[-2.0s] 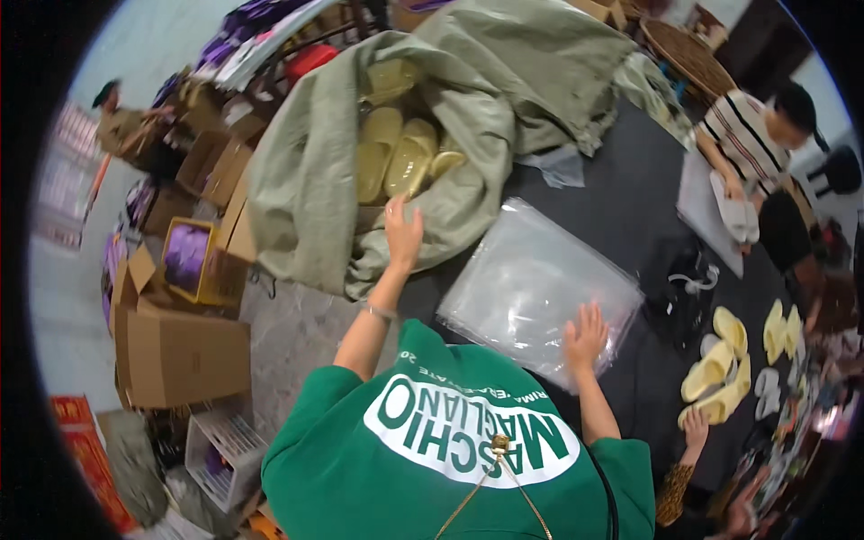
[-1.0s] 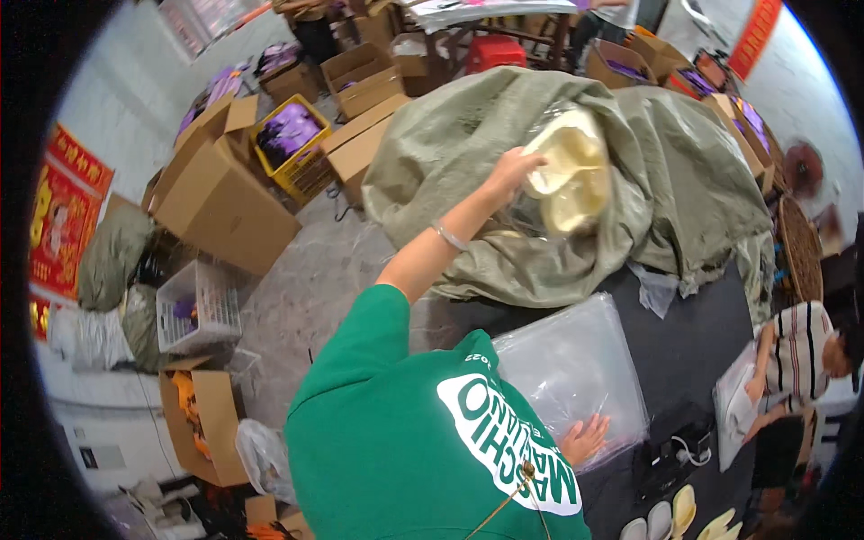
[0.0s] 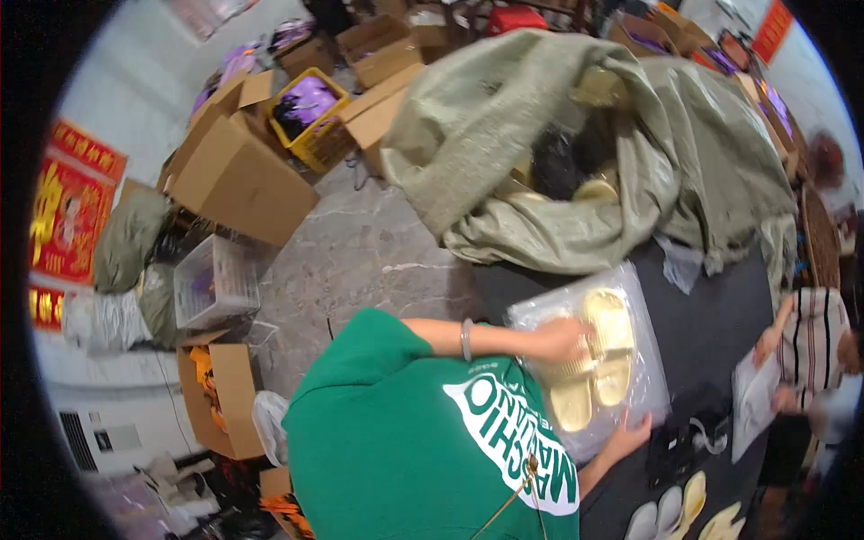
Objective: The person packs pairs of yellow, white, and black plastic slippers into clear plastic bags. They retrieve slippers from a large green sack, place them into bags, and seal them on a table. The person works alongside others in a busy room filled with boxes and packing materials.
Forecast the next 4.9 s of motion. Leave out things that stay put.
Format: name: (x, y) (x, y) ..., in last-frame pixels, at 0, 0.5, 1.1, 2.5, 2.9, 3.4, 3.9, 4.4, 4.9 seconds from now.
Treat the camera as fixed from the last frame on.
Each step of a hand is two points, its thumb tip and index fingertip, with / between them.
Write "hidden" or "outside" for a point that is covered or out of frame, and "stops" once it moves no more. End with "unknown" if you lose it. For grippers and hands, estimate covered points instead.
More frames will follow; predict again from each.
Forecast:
pair of yellow slippers: (589, 358) (589, 356) (595, 354) (614, 391) (614, 401) (624, 398) (603, 350) (622, 382) (623, 382)
left hand: (582, 359)/(592, 343) (555, 328)/(572, 305) (552, 338)/(571, 311) (565, 376)/(590, 350) (594, 321)/(606, 292) (620, 269)/(622, 257) (583, 321)/(602, 304) (589, 319)/(605, 298) (660, 226)/(652, 185)
right hand: (630, 411)/(650, 413) (593, 395)/(601, 385) (586, 375)/(592, 364) (611, 391)/(623, 386) (612, 408)/(624, 405) (620, 408)/(633, 401) (597, 360)/(607, 354) (617, 384)/(633, 384) (616, 386)/(629, 387)

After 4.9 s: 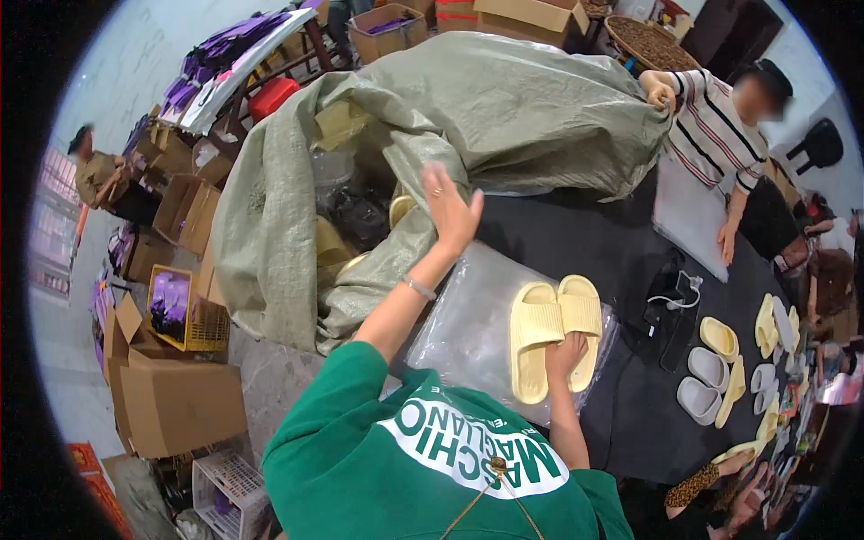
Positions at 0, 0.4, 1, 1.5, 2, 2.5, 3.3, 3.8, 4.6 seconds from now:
pair of yellow slippers: (555, 333) (552, 332) (535, 341) stops
pair of yellow slippers: hidden hidden (374, 158) (563, 213) (563, 256) (539, 246) stops
large green woven sack: (337, 209) (337, 209) (337, 209) (337, 209) (337, 209) (298, 208) (345, 199) (349, 226) (346, 224)
clear plastic bag: hidden hidden (370, 150) (566, 217) (565, 255) (539, 241) stops
left hand: (470, 194)/(432, 169) (406, 225)/(380, 206) (360, 144)/(354, 139) (517, 275)/(530, 275) (342, 228)/(310, 202) (167, 146)/(179, 140) (242, 175)/(209, 132) (261, 215)/(257, 205) (321, 162)/(329, 155)
right hand: (555, 338)/(567, 329) (556, 338)/(568, 331) (587, 272)/(594, 256) (602, 256)/(575, 242) (605, 304)/(604, 291) (408, 227)/(434, 174) (497, 88)/(470, 68) (471, 198)/(457, 185) (406, 155)/(399, 125)

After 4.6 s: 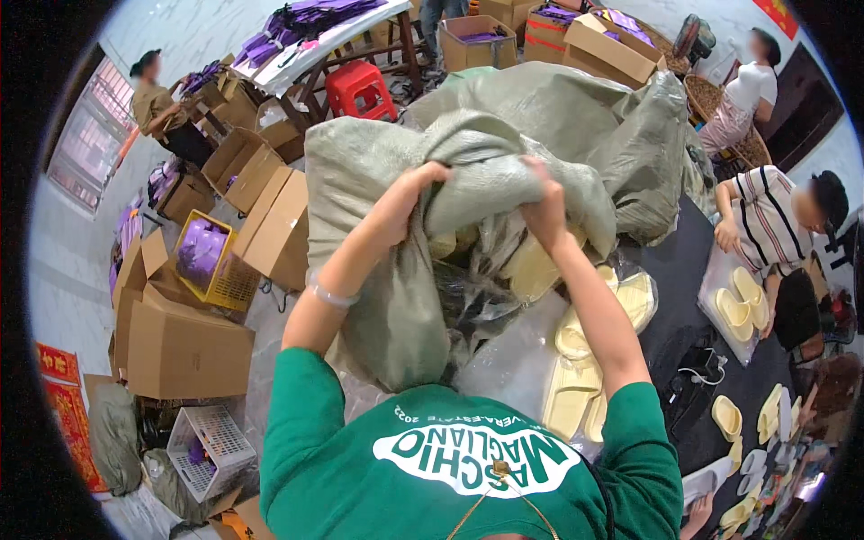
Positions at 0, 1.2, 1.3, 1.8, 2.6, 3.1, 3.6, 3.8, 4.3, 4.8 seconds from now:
large green woven sack: (432, 236) (462, 184) (454, 190) (464, 190) (454, 202) (461, 206) (447, 209) (446, 210) (435, 211) (475, 206)
left hand: (447, 178)/(451, 172) (361, 137)/(381, 131) (384, 129)/(404, 122) (329, 106)/(346, 102) (365, 281)/(346, 275) (318, 258)/(323, 248) (325, 262)/(329, 259) (340, 256)/(328, 261) (362, 241)/(348, 251) (465, 297)/(427, 267)
right hand: (516, 190)/(519, 159) (535, 127)/(550, 88) (462, 202)/(468, 141) (464, 215)/(482, 156) (508, 207)/(535, 178) (516, 204)/(540, 180) (516, 200)/(533, 176) (529, 200)/(543, 182) (520, 189)/(524, 168) (648, 425)/(653, 414)

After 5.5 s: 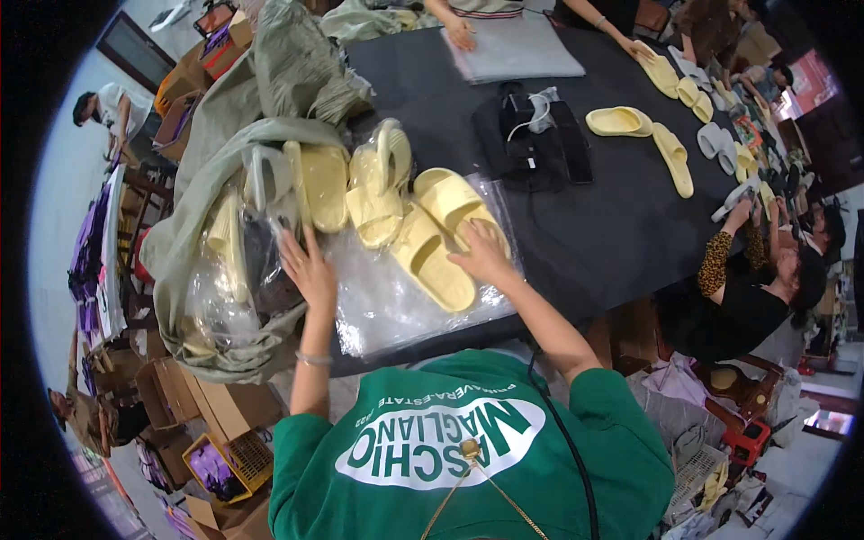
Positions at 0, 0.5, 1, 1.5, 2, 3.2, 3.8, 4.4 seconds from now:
pair of yellow slippers: (448, 239) (449, 237) (458, 233) (613, 182) (713, 197) stops
stack of clear plastic bags: (419, 273) (419, 273) (419, 273) (419, 273) (419, 273) (425, 266) (444, 262) (439, 268)
left hand: (323, 259)/(307, 229) (378, 298)/(352, 290) (360, 303)/(332, 300) (351, 300)/(323, 301) (346, 292)/(322, 299) (352, 295)/(336, 297) (369, 299)/(363, 291) (377, 306)/(367, 301)
right hand: (451, 256)/(464, 223) (439, 249)/(449, 226) (444, 236)/(446, 231) (616, 181)/(612, 170) (513, 261)/(515, 246) (488, 267)/(511, 262) (505, 262)/(520, 256) (514, 280)/(533, 261)

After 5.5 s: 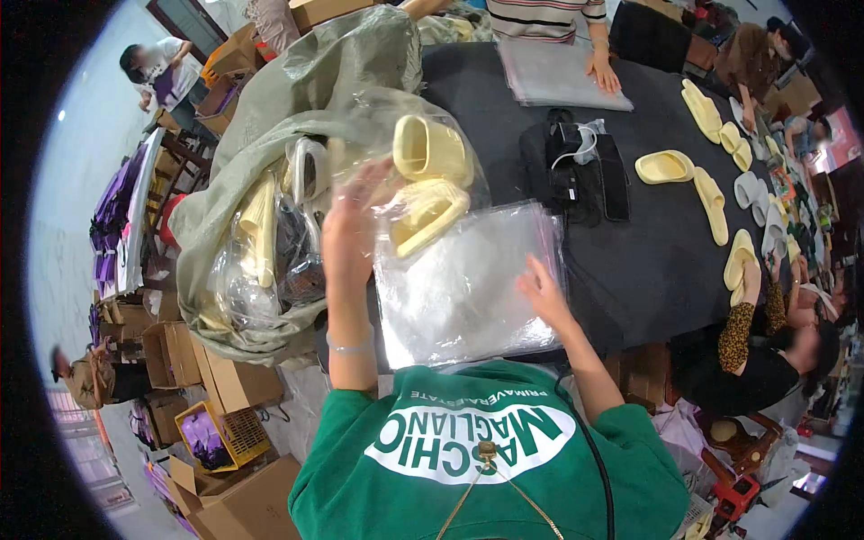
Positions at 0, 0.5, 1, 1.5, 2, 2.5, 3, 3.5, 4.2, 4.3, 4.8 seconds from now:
pair of yellow slippers: (431, 182) (454, 282) (446, 285) (453, 299) (440, 300) (429, 296) (500, 272) (535, 275) (684, 246) (713, 259) (515, 281)
clear plastic bag: (412, 173) (443, 275) (437, 278) (441, 290) (440, 291) (440, 289) (456, 280) (470, 283) (463, 268) (468, 264) (465, 287)
left hand: (347, 191)/(369, 164) (334, 298)/(358, 293) (354, 293)/(336, 288) (346, 311)/(337, 305) (356, 316)/(350, 306) (360, 318)/(354, 308) (361, 314)/(366, 309) (375, 294)/(379, 297) (340, 333)/(350, 339) (355, 333)/(362, 339) (388, 325)/(357, 310)
right hand: (524, 281)/(530, 258) (535, 252)/(525, 242) (486, 300)/(476, 284) (474, 314)/(473, 307) (451, 300)/(458, 292) (425, 297)/(424, 285) (500, 272)/(496, 260) (537, 276)/(535, 259) (644, 247)/(643, 232) (643, 250)/(641, 234) (518, 276)/(520, 266)

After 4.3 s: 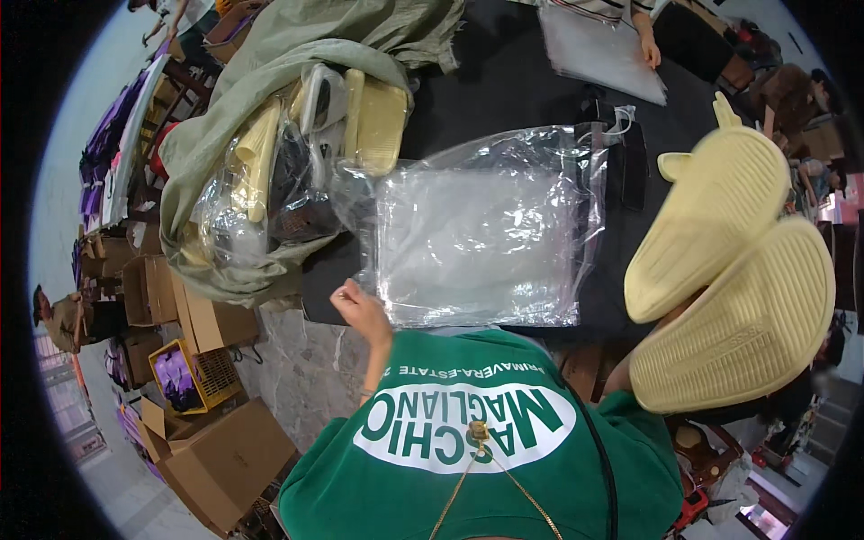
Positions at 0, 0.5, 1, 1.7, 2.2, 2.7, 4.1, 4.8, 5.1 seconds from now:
pair of yellow slippers: (729, 273) (520, 249) (520, 246) (485, 245) (483, 248) (449, 264) (545, 184) (690, 246) (690, 246)
clear plastic bag: (479, 223) (470, 246) (468, 244) (474, 246) (472, 245) (472, 246) (483, 246) stops
left hand: (349, 281)/(355, 288) (386, 276)/(354, 256) (368, 190)/(362, 198) (400, 235)/(389, 232) (397, 299)/(398, 310) (400, 298)/(387, 294) (429, 285)/(410, 256) (431, 283)/(411, 256) (403, 244)/(382, 222)
right hand: (667, 246)/(667, 230) (526, 244)/(530, 234) (527, 242)/(531, 230) (487, 245)/(492, 231) (489, 243)/(490, 228) (456, 264)/(448, 260) (572, 202)/(574, 191) (621, 219)/(618, 210) (506, 260)/(504, 249)

